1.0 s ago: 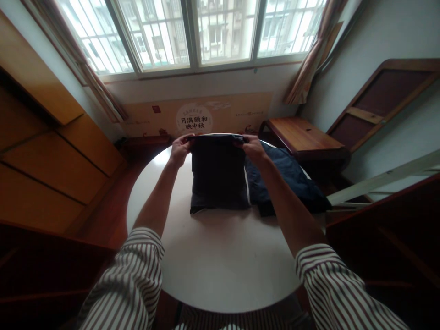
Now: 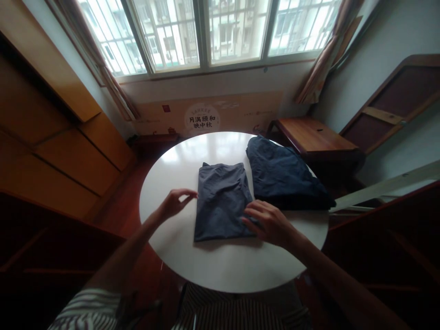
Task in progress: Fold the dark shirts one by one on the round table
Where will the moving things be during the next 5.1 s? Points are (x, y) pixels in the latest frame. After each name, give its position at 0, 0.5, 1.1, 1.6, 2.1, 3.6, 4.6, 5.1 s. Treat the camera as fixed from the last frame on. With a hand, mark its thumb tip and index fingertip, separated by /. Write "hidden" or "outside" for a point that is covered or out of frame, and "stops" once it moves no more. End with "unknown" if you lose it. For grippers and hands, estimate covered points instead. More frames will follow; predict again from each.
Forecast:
left hand: (196, 198)/(198, 197) (207, 167)/(203, 169) (215, 167)/(213, 167) (207, 166)/(204, 168) (210, 163)/(206, 166) (240, 165)/(236, 165) (232, 156)/(229, 157) (206, 168)/(204, 167)
right hand: (244, 218)/(245, 217) (250, 197)/(252, 203) (247, 184)/(249, 189) (238, 165)/(238, 166) (240, 174)/(245, 177) (225, 212)/(224, 192) (225, 216)/(222, 199) (237, 164)/(238, 167)

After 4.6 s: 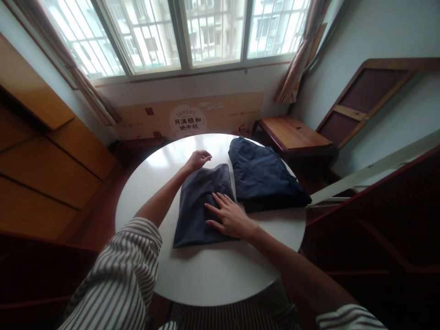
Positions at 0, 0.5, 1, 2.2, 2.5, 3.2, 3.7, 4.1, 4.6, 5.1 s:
left hand: (214, 159)/(211, 160) (188, 173)/(187, 172) (186, 168)/(185, 170) (202, 215)/(204, 210) (207, 254)/(210, 249) (235, 237)/(242, 233) (243, 239)/(247, 238) (244, 231)/(245, 217) (251, 243)/(251, 235) (186, 250)/(192, 240)
right hand: (207, 223)/(205, 204) (218, 168)/(219, 171) (214, 164)/(215, 159) (234, 238)/(228, 234) (248, 229)/(241, 227) (240, 220)/(237, 216) (228, 196)/(232, 202) (219, 170)/(225, 170) (227, 164)/(228, 163) (188, 172)/(190, 170)

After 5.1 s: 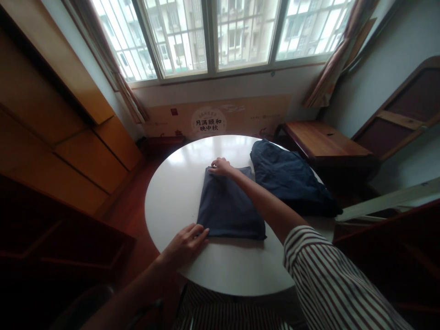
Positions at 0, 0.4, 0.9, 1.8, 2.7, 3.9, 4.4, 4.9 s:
gray shirt: (230, 206) (228, 206) (230, 205) (229, 203) (228, 201) (283, 175) (288, 177) (290, 177)
left hand: (205, 240)/(211, 231) (200, 241)/(208, 235) (215, 198)/(221, 193) (226, 175)/(228, 170) (211, 167)/(206, 160) (261, 175)/(251, 173) (276, 194)/(270, 200) (277, 200)/(273, 213)
right hand: (209, 170)/(211, 168) (208, 166)/(208, 167) (221, 187)/(223, 183) (236, 187)/(236, 180) (235, 170)/(238, 169) (294, 153)/(303, 155) (305, 173)/(312, 160) (249, 159)/(254, 151)

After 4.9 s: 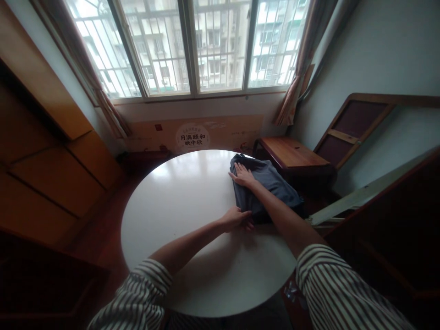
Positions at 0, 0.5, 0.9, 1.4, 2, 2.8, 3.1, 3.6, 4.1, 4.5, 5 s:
gray shirt: (265, 188) (261, 185) (261, 185) (261, 185) (261, 185) (261, 185) (261, 185) (261, 185) (261, 185) (261, 185) (256, 190)
left hand: (255, 210)/(253, 223) (240, 228)/(231, 237) (200, 200)/(198, 207) (205, 221)/(204, 195) (205, 227)/(204, 198) unknown
right hand: (229, 173)/(234, 164) (224, 180)/(223, 174) (220, 207)/(215, 207) (214, 223)/(216, 197) unknown

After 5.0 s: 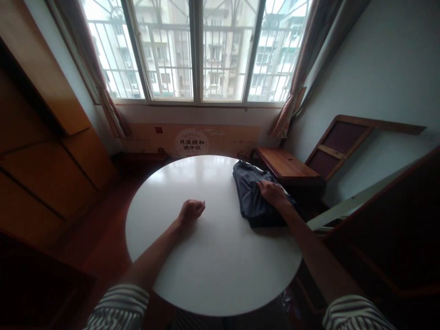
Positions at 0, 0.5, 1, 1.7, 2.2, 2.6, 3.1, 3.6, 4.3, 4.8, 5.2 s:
gray shirt: (260, 194) (242, 217) (241, 216) (181, 197) (182, 196) (180, 196) (180, 196) (180, 196) hidden hidden hidden
navy blue shirt: hidden (273, 198) (273, 198) (265, 192) (262, 193) (226, 231) (229, 232) (191, 186) (198, 210) stops
black shirt: hidden hidden hidden hidden hidden (271, 195) (271, 195) (271, 195) (257, 203) (228, 228) (228, 232)
left hand: (205, 203)/(195, 213) (199, 195)/(197, 206) (241, 200)/(242, 192) (160, 192)/(162, 197) (165, 196)/(166, 191) (242, 247)/(241, 235) (242, 243)/(238, 236) (131, 154)/(134, 148) (192, 199)/(191, 198) (242, 230)/(239, 223) (234, 213)/(228, 216)
right hand: (256, 183)/(259, 187) (246, 224)/(245, 229) (254, 220)/(250, 206) (254, 215)/(265, 206) (247, 202)/(241, 202) (246, 201)/(242, 206) (268, 194)/(264, 202) (263, 196)/(260, 203) (226, 212)/(231, 222) (259, 195)/(257, 203) (256, 196)/(255, 204)

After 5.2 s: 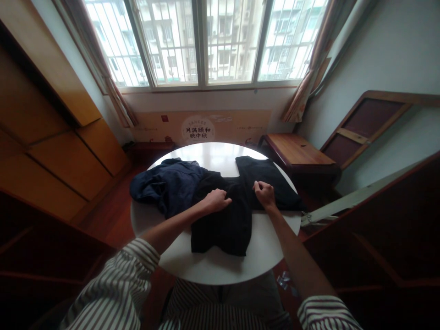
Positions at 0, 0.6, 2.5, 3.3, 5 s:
black shirt: (221, 214) (182, 178) (214, 165) (214, 165) (203, 163)
black shirt: (269, 182) (269, 182) (178, 179) stops
left hand: (231, 198)/(225, 201) (163, 184)/(165, 196) (133, 181)/(139, 177) (166, 138)/(165, 138) unknown
right hand: (255, 182)/(254, 190) (255, 182)/(254, 189) (271, 184)/(266, 189) (257, 187)/(258, 194) (189, 189)/(191, 166)

